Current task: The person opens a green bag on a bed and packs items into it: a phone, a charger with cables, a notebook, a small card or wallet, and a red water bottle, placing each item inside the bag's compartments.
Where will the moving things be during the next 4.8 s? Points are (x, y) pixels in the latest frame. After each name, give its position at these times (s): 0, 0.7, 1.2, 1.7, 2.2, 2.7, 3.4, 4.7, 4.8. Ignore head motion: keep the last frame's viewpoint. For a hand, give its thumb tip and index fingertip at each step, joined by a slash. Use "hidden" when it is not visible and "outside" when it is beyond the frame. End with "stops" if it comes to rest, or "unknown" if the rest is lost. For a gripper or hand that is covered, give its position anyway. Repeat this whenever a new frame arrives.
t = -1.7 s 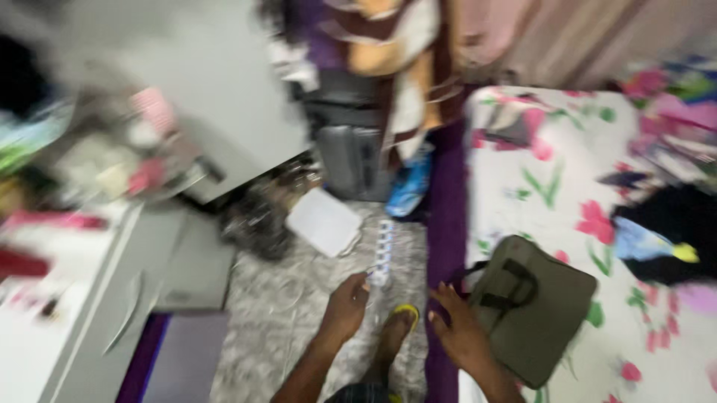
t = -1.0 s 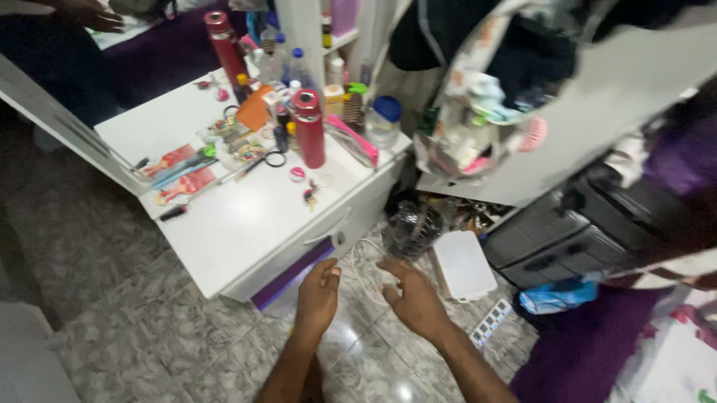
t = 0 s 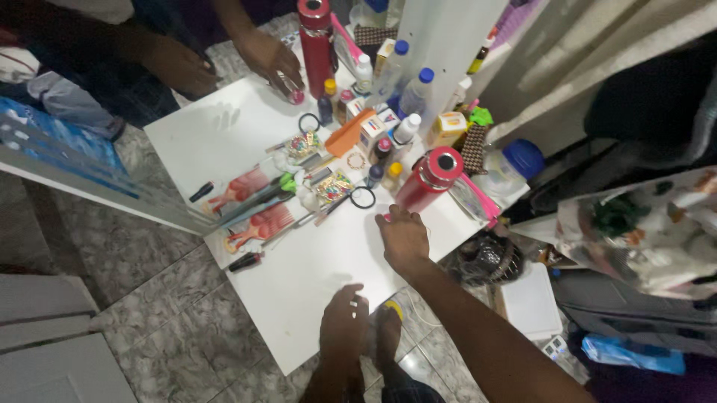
small round pink and white container: (388, 217) (400, 234) (550, 378) outside outside outside hidden hidden hidden
left hand: (362, 298)/(361, 287) (358, 308)/(358, 297) (447, 348)/(449, 338) outside outside outside outside outside outside
right hand: (394, 243)/(380, 220) (390, 251)/(391, 224) (524, 365)/(529, 359) outside outside outside outside outside outside

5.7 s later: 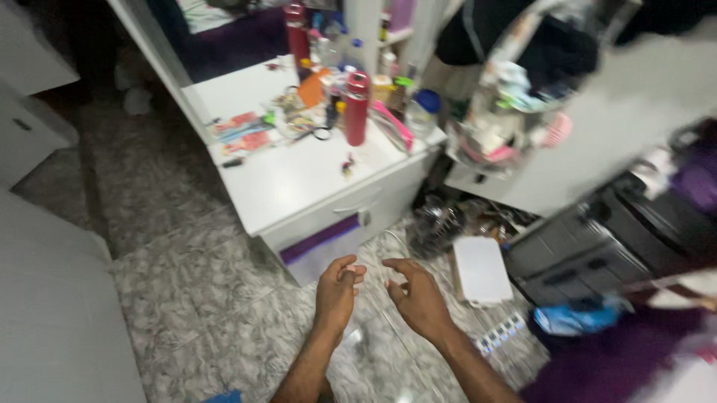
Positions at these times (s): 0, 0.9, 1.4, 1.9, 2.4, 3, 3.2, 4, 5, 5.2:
pink and orange comb: (247, 143) (247, 143) (247, 143) (199, 168) (209, 168) (337, 232) (381, 318) outside outside outside
left hand: (351, 270)/(356, 258) (235, 240)/(240, 234) (192, 220)/(186, 210) (185, 193)/(186, 187) (198, 189)/(197, 184) (315, 224)/(317, 220) (366, 300)/(370, 300) outside outside outside
right hand: (390, 284)/(387, 266) (272, 204)/(275, 206) (234, 200)/(233, 201) (219, 192)/(225, 192) (223, 185)/(228, 187) (344, 243)/(348, 239) (392, 330)/(402, 327) outside outside outside

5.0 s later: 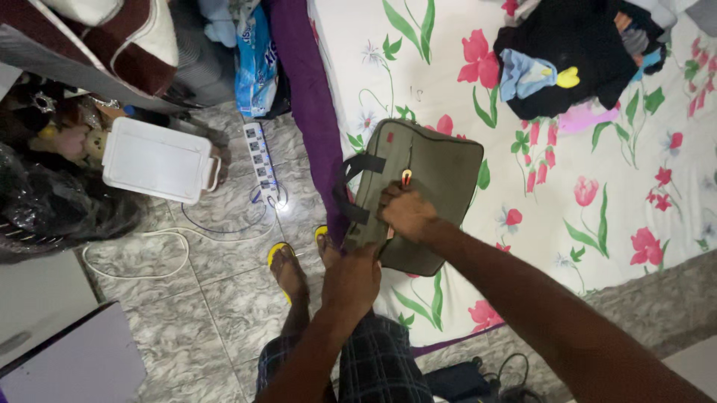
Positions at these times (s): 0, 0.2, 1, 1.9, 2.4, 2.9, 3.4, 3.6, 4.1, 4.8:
olive green bag: (423, 195) (424, 194) (414, 194) (413, 198) (401, 207) stops
left hand: (379, 262)/(376, 249) (380, 259)/(380, 244) (367, 271)/(367, 252) (307, 302)/(301, 276) outside unknown
right hand: (390, 218)/(384, 214) (387, 221)/(384, 216) (400, 234)/(400, 224) (404, 252)/(406, 242) (160, 360)/(143, 331) unknown

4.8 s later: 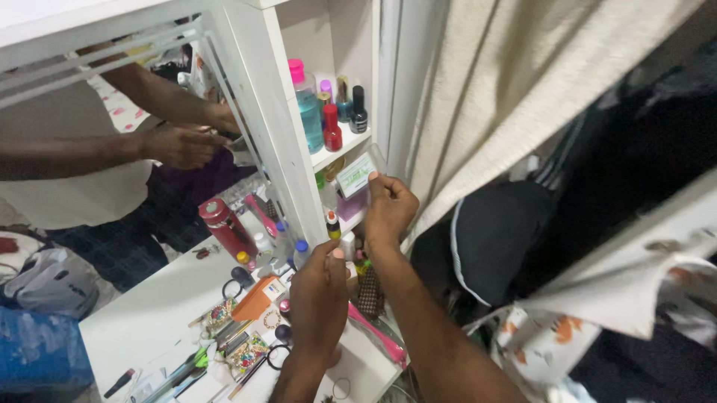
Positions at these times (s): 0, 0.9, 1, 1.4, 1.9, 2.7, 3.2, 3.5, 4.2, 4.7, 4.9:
clear packet with green and white card: (357, 175) outside outside outside outside hidden hidden hidden hidden hidden hidden
left hand: (336, 251)/(337, 240) outside outside outside outside outside outside outside outside outside outside
right hand: (374, 173)/(371, 179) outside outside outside outside outside outside outside outside outside outside

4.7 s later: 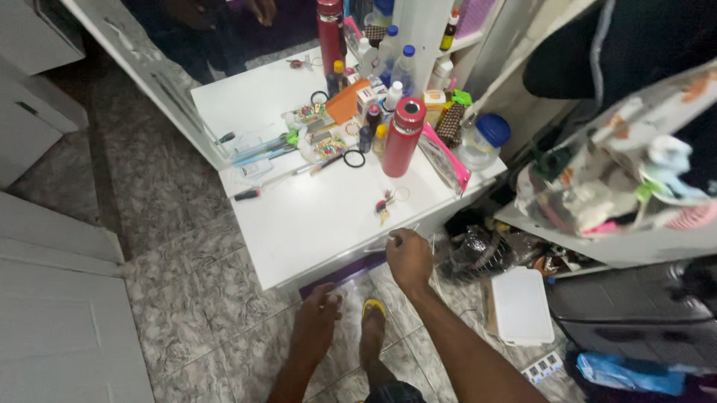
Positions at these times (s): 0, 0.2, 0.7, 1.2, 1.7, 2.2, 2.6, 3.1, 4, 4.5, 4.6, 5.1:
bunch of keys: (383, 208) (383, 208) (343, 189) (362, 210) outside outside outside outside hidden hidden hidden hidden
left hand: (333, 296)/(333, 286) (321, 267)/(324, 259) (305, 242)/(309, 239) (358, 229)/(367, 211) outside outside outside outside outside outside outside outside
right hand: (388, 239)/(391, 233) (369, 216)/(375, 210) (352, 202)/(355, 203) (380, 239)/(381, 240) outside outside outside outside outside outside outside outside

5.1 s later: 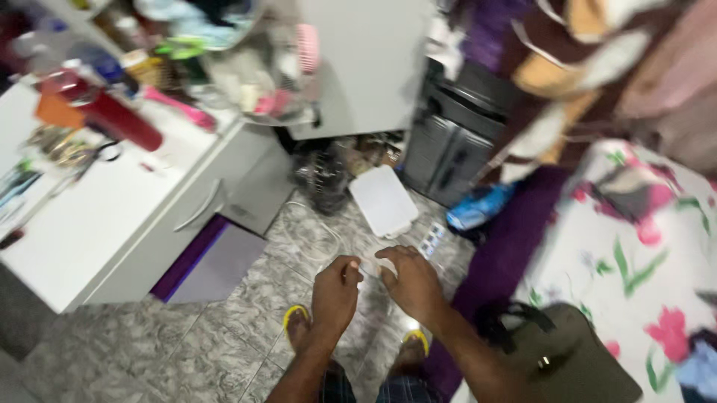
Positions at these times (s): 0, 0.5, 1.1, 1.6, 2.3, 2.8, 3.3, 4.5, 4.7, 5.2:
tiny pink and white item: (147, 167) (147, 167) (149, 166) (236, 209) hidden hidden hidden hidden hidden hidden
red water bottle: (110, 113) (110, 113) (110, 113) (110, 113) hidden hidden hidden (141, 119) (139, 117) (225, 136)
left hand: (353, 263)/(358, 261) (176, 234)/(189, 235) (136, 214)/(145, 213) (235, 206)/(240, 213) outside/(508, 387) outside/(496, 401) (439, 374)/(445, 359) (128, 102)/(74, 84) (128, 99)/(85, 78) (224, 125)/(186, 91)
right hand: (384, 272)/(379, 256) (213, 209)/(205, 201) (168, 176)/(154, 172) (246, 203)/(255, 198) (553, 378)/(553, 364) (560, 400)/(559, 391) (505, 355)/(504, 342) (162, 137)/(149, 91) (157, 144)/(141, 97) (210, 146)/(229, 111)

